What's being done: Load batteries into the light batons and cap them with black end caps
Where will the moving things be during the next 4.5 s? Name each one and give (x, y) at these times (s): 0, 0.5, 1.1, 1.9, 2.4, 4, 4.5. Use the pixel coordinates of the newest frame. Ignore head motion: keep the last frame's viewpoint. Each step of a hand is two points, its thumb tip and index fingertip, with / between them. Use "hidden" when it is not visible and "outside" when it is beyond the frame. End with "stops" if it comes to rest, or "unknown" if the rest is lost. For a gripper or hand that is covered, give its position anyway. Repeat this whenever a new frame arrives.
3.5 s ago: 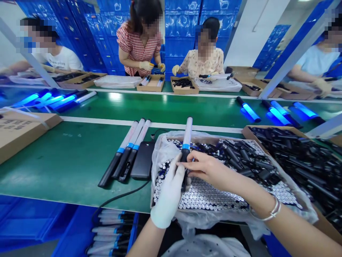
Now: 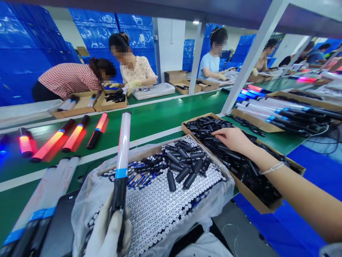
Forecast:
light baton with black handle: (121, 177) (117, 179) (112, 184) hidden hidden (115, 184) (112, 184)
left hand: (124, 208)/(118, 196) (123, 209)/(113, 196) (113, 217)/(109, 198) unknown
right hand: (216, 135)/(210, 135) (205, 129)/(201, 127) (155, 189)/(151, 175) (211, 134)/(207, 133) (211, 129)/(212, 128) (197, 151)/(193, 140) (201, 130)/(204, 128)

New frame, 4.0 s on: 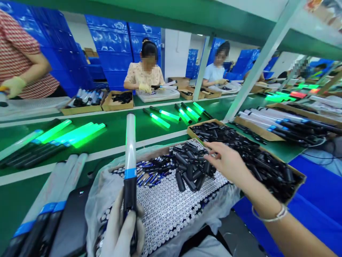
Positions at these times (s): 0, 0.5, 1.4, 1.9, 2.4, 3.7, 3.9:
light baton with black handle: (130, 178) (129, 177) (123, 185) (148, 206) (155, 200) (126, 183) (120, 183)
black end cap: hidden hidden (153, 197) (160, 236) (159, 234) (129, 256) (135, 253)
left hand: (133, 206)/(120, 193) (129, 203)/(119, 191) (124, 217)/(121, 192) (141, 228)/(140, 203) (141, 235)/(137, 200) unknown
right hand: (207, 152)/(203, 142) (207, 133)/(209, 132) (162, 194)/(159, 189) (156, 215)/(154, 204) (156, 212)/(149, 197) (138, 239)/(130, 218) (139, 232)/(138, 194)

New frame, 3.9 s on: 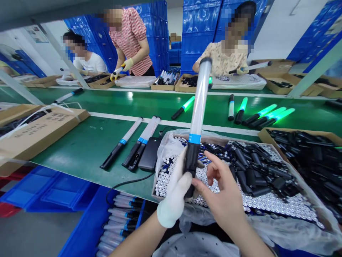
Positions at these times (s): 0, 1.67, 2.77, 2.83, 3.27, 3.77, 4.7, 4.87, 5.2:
light baton with black handle: (195, 137) (252, 113) stops
light baton with black handle: (123, 142) (123, 144) (176, 138) (175, 137) (178, 137) (181, 138) (175, 142) (179, 143) (188, 144)
blue battery: hidden hidden (186, 152) (186, 151) (179, 166) hidden hidden hidden hidden
blue battery: hidden hidden hidden hidden hidden hidden hidden (191, 145) (182, 169)
left hand: (186, 169)/(187, 150) (116, 157)/(116, 152) (171, 149)/(181, 158) (172, 150)/(182, 158) unknown

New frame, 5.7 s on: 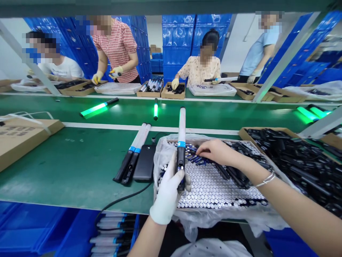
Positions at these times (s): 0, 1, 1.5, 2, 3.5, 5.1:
light baton with black handle: (181, 148) hidden hidden (191, 148) hidden (203, 136)
blue battery: (194, 158) (186, 172) (187, 175) (185, 174) hidden hidden
black end cap: hidden hidden hidden hidden (266, 138) (192, 170)
right hand: (198, 155)/(194, 157) (191, 168)/(188, 171) (189, 169)/(187, 173) (188, 169)/(185, 168) (278, 137)/(270, 134) (266, 155)/(266, 146)

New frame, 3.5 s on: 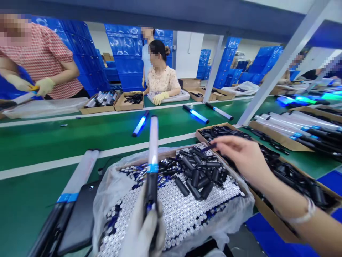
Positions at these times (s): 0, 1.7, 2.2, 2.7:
light baton with black handle: hidden (128, 181) (147, 127) (157, 129)
black end cap: (209, 148) (136, 222) hidden hidden
right hand: (217, 145)/(212, 143) (206, 176)/(206, 162) unknown

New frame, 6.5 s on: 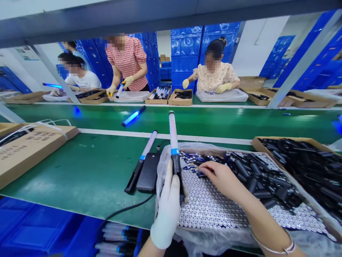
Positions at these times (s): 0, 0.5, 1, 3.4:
blue battery: (199, 169) (181, 185) hidden hidden
right hand: (202, 168)/(198, 170) (193, 192)/(184, 189) (187, 178)/(181, 175) (208, 181)/(202, 175)

